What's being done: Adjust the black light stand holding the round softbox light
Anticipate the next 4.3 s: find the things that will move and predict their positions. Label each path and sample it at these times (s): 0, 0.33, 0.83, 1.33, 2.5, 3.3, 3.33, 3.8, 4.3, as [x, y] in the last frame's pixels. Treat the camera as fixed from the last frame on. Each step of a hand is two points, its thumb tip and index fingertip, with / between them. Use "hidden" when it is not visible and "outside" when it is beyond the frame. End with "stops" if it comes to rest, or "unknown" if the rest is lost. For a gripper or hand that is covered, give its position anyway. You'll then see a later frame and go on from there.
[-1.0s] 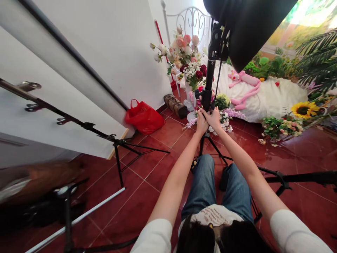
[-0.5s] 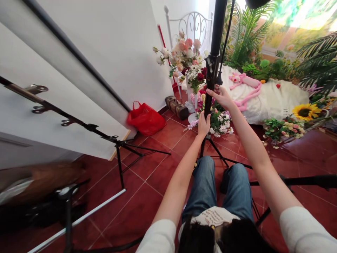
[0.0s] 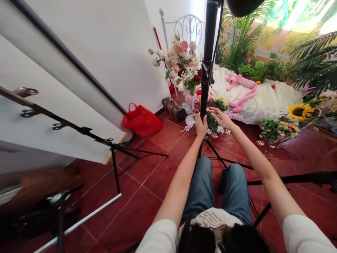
black light stand with dome reflector lamp: [204, 105] [204, 107] [203, 109] [203, 109] [203, 109] [204, 113] [204, 115] [214, 121] [214, 121]
black light stand with yellow-faced LED lamp: [311, 178] [311, 178] [311, 178] [311, 178] [311, 178] [311, 178] [311, 178] [311, 178] outside
left hand: [205, 116]/[203, 113] [205, 116]/[203, 113] [205, 116]/[204, 113] [206, 116]/[204, 113] [206, 117]/[203, 114] [206, 122]/[200, 119] [206, 124]/[198, 121] [273, 150]/[271, 145] outside/[329, 170]
right hand: [211, 114]/[208, 108] [208, 113]/[207, 110] [206, 109]/[212, 107] [204, 110]/[205, 110] [204, 108]/[209, 111] [257, 172]/[255, 169] [262, 176]/[259, 174] [309, 214]/[305, 209] [326, 192]/[321, 192]

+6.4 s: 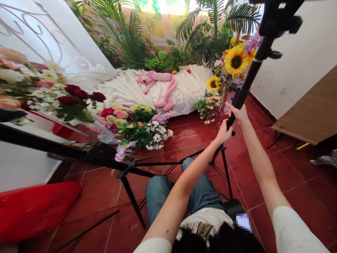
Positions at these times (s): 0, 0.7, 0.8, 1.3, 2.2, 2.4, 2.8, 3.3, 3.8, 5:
left hand: [234, 124]/[230, 121] [232, 121]/[232, 121] [233, 121]/[232, 121] [232, 121]/[232, 121] [233, 121]/[232, 122] [233, 122]/[232, 122] [232, 122]/[231, 122] [232, 122]/[231, 122] [233, 121]/[232, 122] [101, 160]/[105, 161]
right hand: [225, 102]/[230, 110] [233, 107]/[238, 106] [235, 120]/[239, 122] [236, 127]/[233, 137] [232, 133]/[235, 136] [231, 132]/[235, 136] [229, 132]/[233, 131] [226, 133]/[234, 137] [228, 131]/[232, 137] [191, 139]/[193, 148]

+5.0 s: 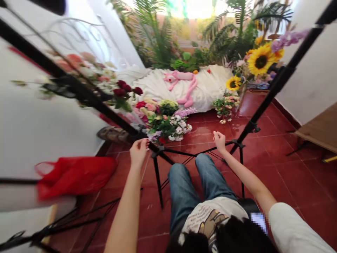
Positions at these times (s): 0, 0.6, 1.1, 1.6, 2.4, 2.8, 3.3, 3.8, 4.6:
black light stand with dome reflector lamp: [124, 124] [119, 120] [117, 117] [116, 117] [119, 117] [119, 116] [116, 121] [125, 120] [133, 127]
left hand: [146, 139]/[147, 141] [111, 126]/[132, 127] [117, 124]/[135, 130] [115, 123]/[135, 130] [114, 123]/[134, 130] [115, 122]/[134, 129] [117, 123]/[135, 129] [144, 129]/[137, 129] [143, 130]/[136, 132]
right hand: [215, 131]/[215, 140] [133, 123]/[143, 132] unknown

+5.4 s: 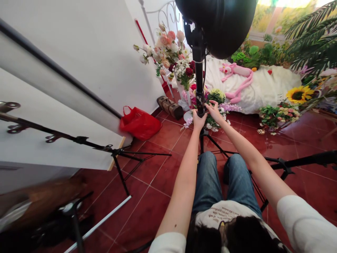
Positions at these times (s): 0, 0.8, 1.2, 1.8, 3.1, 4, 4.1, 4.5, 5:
black light stand with dome reflector lamp: [200, 107] [200, 107] [200, 107] [201, 107] [203, 116] stops
black light stand with yellow-faced LED lamp: [321, 157] [321, 157] [321, 157] [321, 157] [321, 157] outside outside outside outside
left hand: [207, 113]/[199, 112] [208, 113]/[199, 112] [208, 113]/[200, 112] [207, 114]/[199, 113] [226, 139]/[221, 133] outside outside outside outside
right hand: [205, 104]/[210, 102] [204, 104]/[204, 108] [204, 104]/[200, 107] [202, 101]/[204, 105] [309, 183]/[308, 186] outside/[331, 168] outside/[336, 167] outside [331, 161]/[330, 172]

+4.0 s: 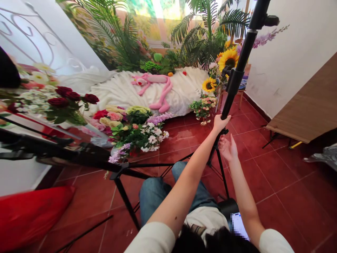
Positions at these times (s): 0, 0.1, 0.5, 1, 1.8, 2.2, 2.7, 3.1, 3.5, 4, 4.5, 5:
right hand: [229, 132]/[223, 137] [228, 130]/[224, 134] [228, 128]/[231, 138] [220, 132]/[227, 139] [226, 84]/[234, 64] [224, 76]/[240, 58] [218, 108]/[225, 95] [218, 112]/[224, 101] [229, 128]/[229, 123] [224, 132]/[227, 134] [222, 128]/[227, 139] [231, 126]/[227, 138]

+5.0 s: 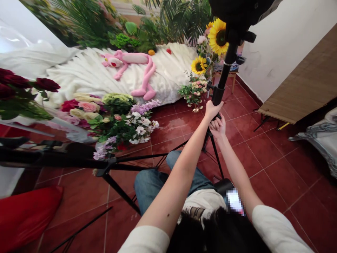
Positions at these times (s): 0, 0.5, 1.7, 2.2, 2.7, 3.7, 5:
black light stand with dome reflector lamp: [66, 160] [66, 160] [66, 160] [66, 160] [14, 145] [32, 138] [27, 138]
left hand: [224, 102]/[219, 108] [224, 102]/[219, 108] [201, 131]/[202, 132] [107, 158]/[111, 156] [14, 142]/[13, 145] [9, 145]/[19, 145] [5, 146]/[19, 145]
right hand: [225, 111]/[221, 124] [217, 119]/[224, 122] [217, 114]/[223, 123] [217, 114]/[221, 125] unknown

